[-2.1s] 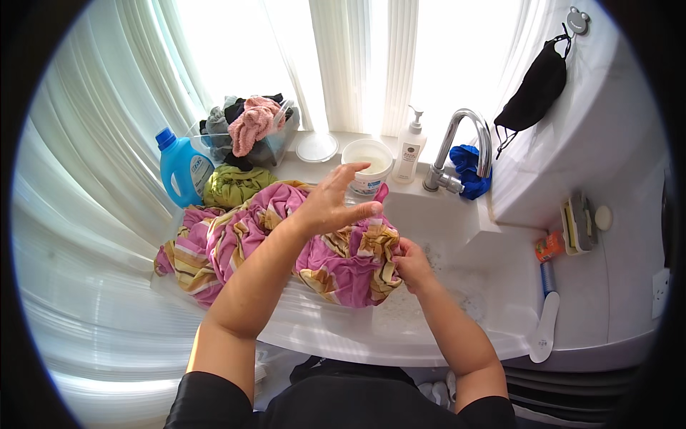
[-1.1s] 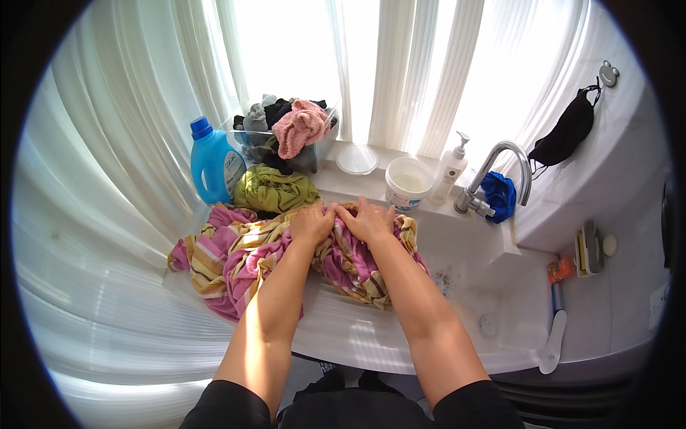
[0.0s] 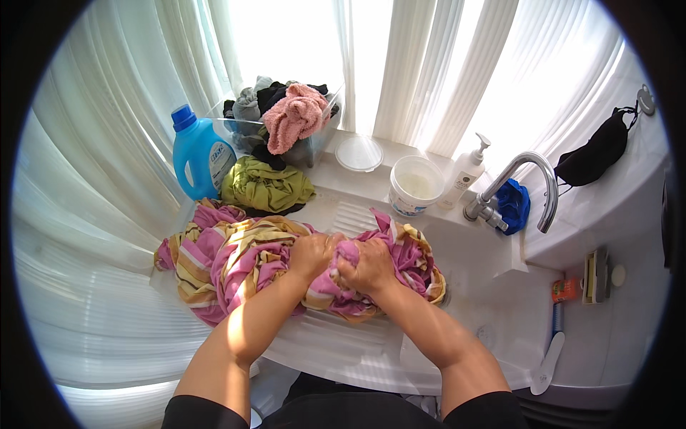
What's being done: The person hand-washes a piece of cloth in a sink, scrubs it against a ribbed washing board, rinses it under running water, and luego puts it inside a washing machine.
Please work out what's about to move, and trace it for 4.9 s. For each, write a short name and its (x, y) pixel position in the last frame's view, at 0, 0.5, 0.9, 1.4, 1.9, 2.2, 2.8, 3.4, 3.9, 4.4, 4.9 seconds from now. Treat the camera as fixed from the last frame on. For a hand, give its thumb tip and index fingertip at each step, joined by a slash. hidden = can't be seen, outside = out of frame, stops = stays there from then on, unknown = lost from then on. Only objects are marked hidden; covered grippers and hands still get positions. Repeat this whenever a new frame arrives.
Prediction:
pink and yellow striped cloth: (287, 264) (289, 272) (284, 262) (278, 252) (293, 273) (296, 261) (288, 282) (286, 271) (281, 274) (275, 247) (272, 244)
left hand: (340, 246)/(331, 244) (339, 302)/(333, 288) (333, 297)/(331, 279) (351, 235)/(342, 222) (265, 299)/(265, 273) (250, 246)/(259, 238) (359, 331)/(363, 303) (361, 309)/(353, 271) (355, 304)/(349, 277) (360, 242)/(347, 223) (358, 223)/(350, 213)
right hand: (338, 263)/(350, 252) (332, 322)/(341, 296) (328, 305)/(338, 283) (385, 222)/(401, 212) (391, 248)/(402, 254) (367, 251)/(379, 252) (356, 333)/(375, 292) (361, 320)/(368, 283) (369, 313)/(378, 278) (375, 235)/(372, 236) (371, 222)/(377, 213)

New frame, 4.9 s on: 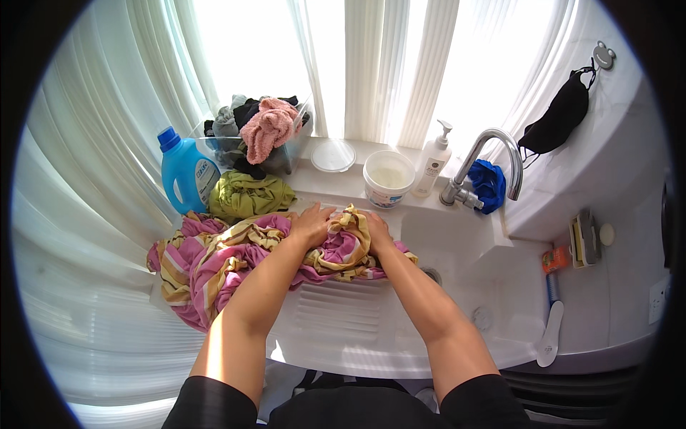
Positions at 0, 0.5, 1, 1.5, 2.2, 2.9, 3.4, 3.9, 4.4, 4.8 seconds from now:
pink and yellow striped cloth: (263, 252) (266, 257) (265, 273) (266, 279) (265, 278) (266, 270) (269, 257) (288, 259) (270, 267) (263, 262)
left hand: (341, 223)/(333, 216) (337, 228)/(331, 226) (341, 287)/(333, 276) (333, 318)/(326, 295) (337, 323)/(326, 295) (338, 254)/(326, 259) (294, 292)/(295, 265) (271, 239)/(270, 229) (356, 235)/(337, 211) (330, 237)/(323, 239)
right hand: (353, 222)/(358, 214) (352, 236)/(358, 232) (340, 301)/(351, 289) (334, 325)/(342, 298) (337, 318)/(343, 293) (329, 289)/(344, 256) (366, 308)/(361, 271) (362, 247)/(365, 238) (376, 257)/(391, 252) (345, 220)/(358, 203)

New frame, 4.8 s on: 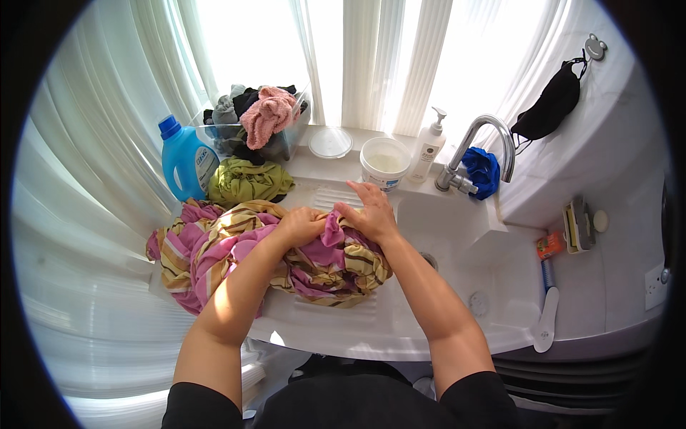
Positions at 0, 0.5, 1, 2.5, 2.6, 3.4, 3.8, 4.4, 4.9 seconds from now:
pink and yellow striped cloth: (263, 245) (259, 256) (266, 254) (264, 251) (264, 255) (259, 260) (264, 254) stops
left hand: (328, 219)/(322, 221) (345, 293)/(328, 280) (358, 314)/(348, 271) (365, 239)/(352, 229) (366, 255)/(354, 240) (353, 271)/(344, 266) (355, 286)/(337, 262) (353, 304)/(346, 266) (359, 251)/(347, 224)
right hand: (343, 201)/(356, 184) (332, 306)/(343, 287) (341, 327)/(347, 277) (355, 242)/(362, 233) (358, 256)/(365, 243) (353, 274)/(361, 263) (358, 284)/(363, 263) (343, 303)/(359, 263) (347, 253)/(356, 225)

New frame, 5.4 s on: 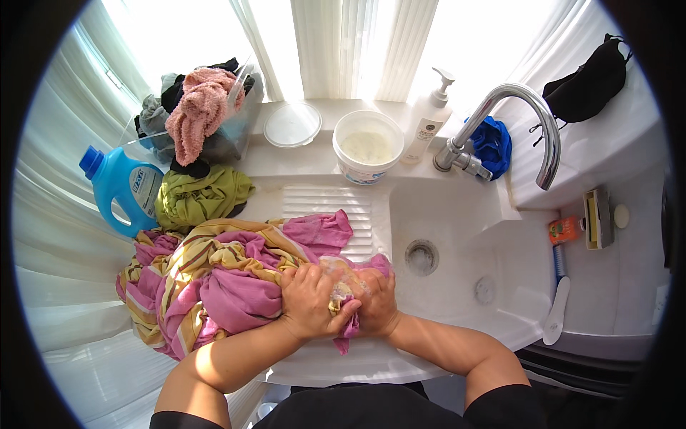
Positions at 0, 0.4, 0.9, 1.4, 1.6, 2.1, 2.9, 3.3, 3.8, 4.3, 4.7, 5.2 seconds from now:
pink and yellow striped cloth: (238, 283) (237, 282) (231, 266) (229, 265) (252, 268) (234, 268) (239, 291) (241, 282) (257, 282) (263, 296) (241, 265) (253, 274)
left hand: (358, 305)/(338, 271) (345, 266)/(333, 269) (337, 239)/(327, 243) (345, 250)/(330, 239) (291, 232)/(268, 214) (286, 254)/(269, 246) (316, 286)/(304, 274) (316, 258)/(307, 264) (302, 229)/(300, 235) (336, 372)/(319, 337) (293, 206)/(291, 215) (345, 253)/(337, 235)
right hand: (338, 312)/(343, 276) (337, 303)/(352, 273) (330, 286)/(342, 253) (343, 305)/(350, 267) (351, 270)/(345, 238) (317, 184)/(296, 179) (318, 318)/(325, 292) (321, 292)/(320, 278) (313, 248)/(311, 242) (350, 366)/(346, 350) (323, 227)/(345, 205) (414, 234)/(430, 216)

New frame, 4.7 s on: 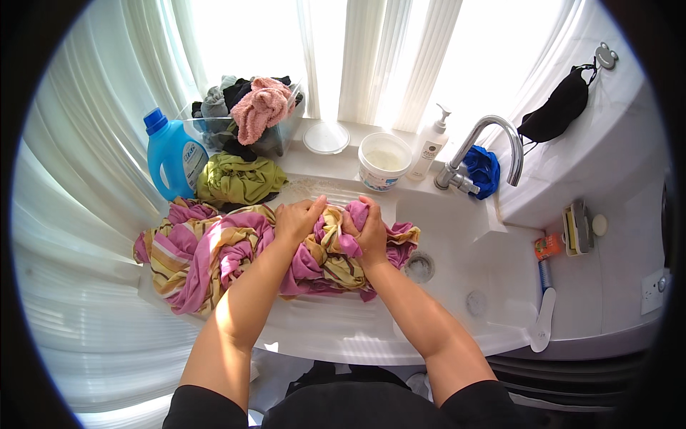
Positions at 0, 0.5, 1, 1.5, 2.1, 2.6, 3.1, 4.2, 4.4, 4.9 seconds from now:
pink and yellow striped cloth: (263, 249) (280, 252) (311, 253) stops
round metal drain stopper: (476, 304) (476, 304) (476, 304) (476, 304) (476, 304) (476, 304) (476, 304) (472, 302) (444, 296) (452, 283)
left hand: (322, 198)/(317, 209) (365, 222)/(360, 210) (444, 240)/(445, 243) (416, 235)/(424, 242) (418, 241)/(430, 244) (491, 250)/(485, 257) (421, 244)/(432, 243) (459, 294)/(456, 304) (430, 279)/(424, 286) (414, 234)/(426, 237)
right hand: (346, 214)/(365, 201) (417, 230)/(430, 220) (463, 190)/(463, 184) (434, 236)/(424, 240) (440, 246)/(433, 246) (505, 256)/(495, 259) (453, 245)/(442, 248) (462, 307)/(475, 299) (433, 299)/(445, 290) (433, 239)/(425, 239)

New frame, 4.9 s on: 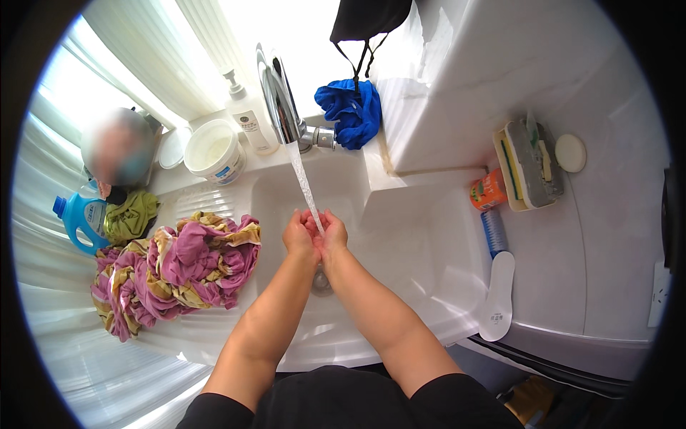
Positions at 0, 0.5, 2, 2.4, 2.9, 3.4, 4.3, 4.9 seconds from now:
pink and yellow striped cloth: (174, 272) (174, 272) (174, 272) (174, 272) (174, 272) (174, 272) (174, 272) (160, 287)
round metal drain stopper: (320, 281) (320, 281) (299, 286) (303, 288) (303, 318) (309, 301) (303, 304) (303, 304)
left hand: (295, 212)/(311, 212) (368, 218)/(371, 218) (306, 299)/(301, 264) (313, 303)/(309, 269) (316, 319)/(315, 294) (318, 305)/(311, 291) (303, 241)/(291, 227) (163, 264)/(169, 252)
right hand: (326, 209)/(312, 214) (387, 212)/(383, 219) (309, 301)/(295, 280) (428, 292)/(431, 294) (373, 249)/(389, 235) (304, 248)/(309, 216) (305, 251)/(304, 243) (201, 226)/(205, 209)

